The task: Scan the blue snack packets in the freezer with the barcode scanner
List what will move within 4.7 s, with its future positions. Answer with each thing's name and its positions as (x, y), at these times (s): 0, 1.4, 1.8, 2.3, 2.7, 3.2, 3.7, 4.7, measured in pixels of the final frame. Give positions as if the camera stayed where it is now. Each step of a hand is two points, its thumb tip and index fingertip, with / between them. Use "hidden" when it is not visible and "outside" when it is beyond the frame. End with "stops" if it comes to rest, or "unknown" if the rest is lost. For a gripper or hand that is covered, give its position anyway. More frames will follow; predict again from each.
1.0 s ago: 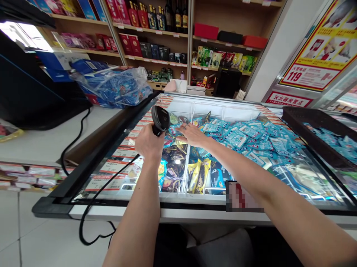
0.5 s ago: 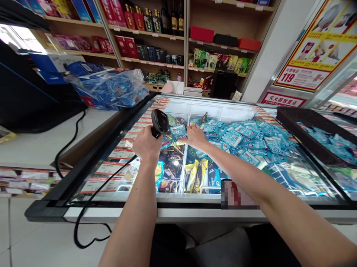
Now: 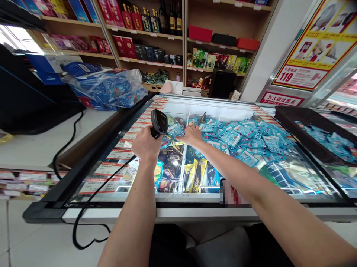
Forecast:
black corded barcode scanner: (158, 123) (217, 129) (221, 132) (221, 132) (220, 132) (220, 132) (220, 132) (229, 136)
blue snack packet: (176, 131) (230, 122) (231, 123) (231, 123) (231, 123) (231, 122) (232, 122) (229, 125)
left hand: (160, 133)/(153, 130) (209, 138)/(206, 133) (212, 140)/(210, 134) (212, 141)/(209, 134) (211, 140)/(208, 134) (211, 141)/(209, 134) (211, 140)/(209, 134) (220, 146)/(218, 138)
right hand: (175, 139)/(185, 131) (238, 125)/(239, 120) (238, 125)/(239, 121) (238, 125)/(239, 121) (238, 126)/(239, 121) (238, 126)/(239, 122) (239, 125)/(241, 120) (237, 125)/(236, 121)

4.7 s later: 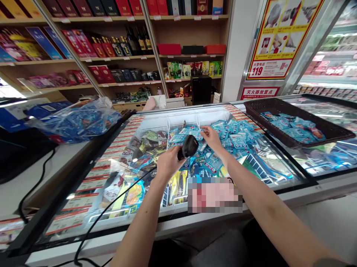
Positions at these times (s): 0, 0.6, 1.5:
black corded barcode scanner: (188, 148) (199, 163) (203, 168)
left hand: (184, 157)/(183, 150) (195, 174)/(196, 158) (197, 147)/(186, 120)
right hand: (201, 133)/(201, 129) (215, 138)/(213, 123) (218, 144)/(220, 114)

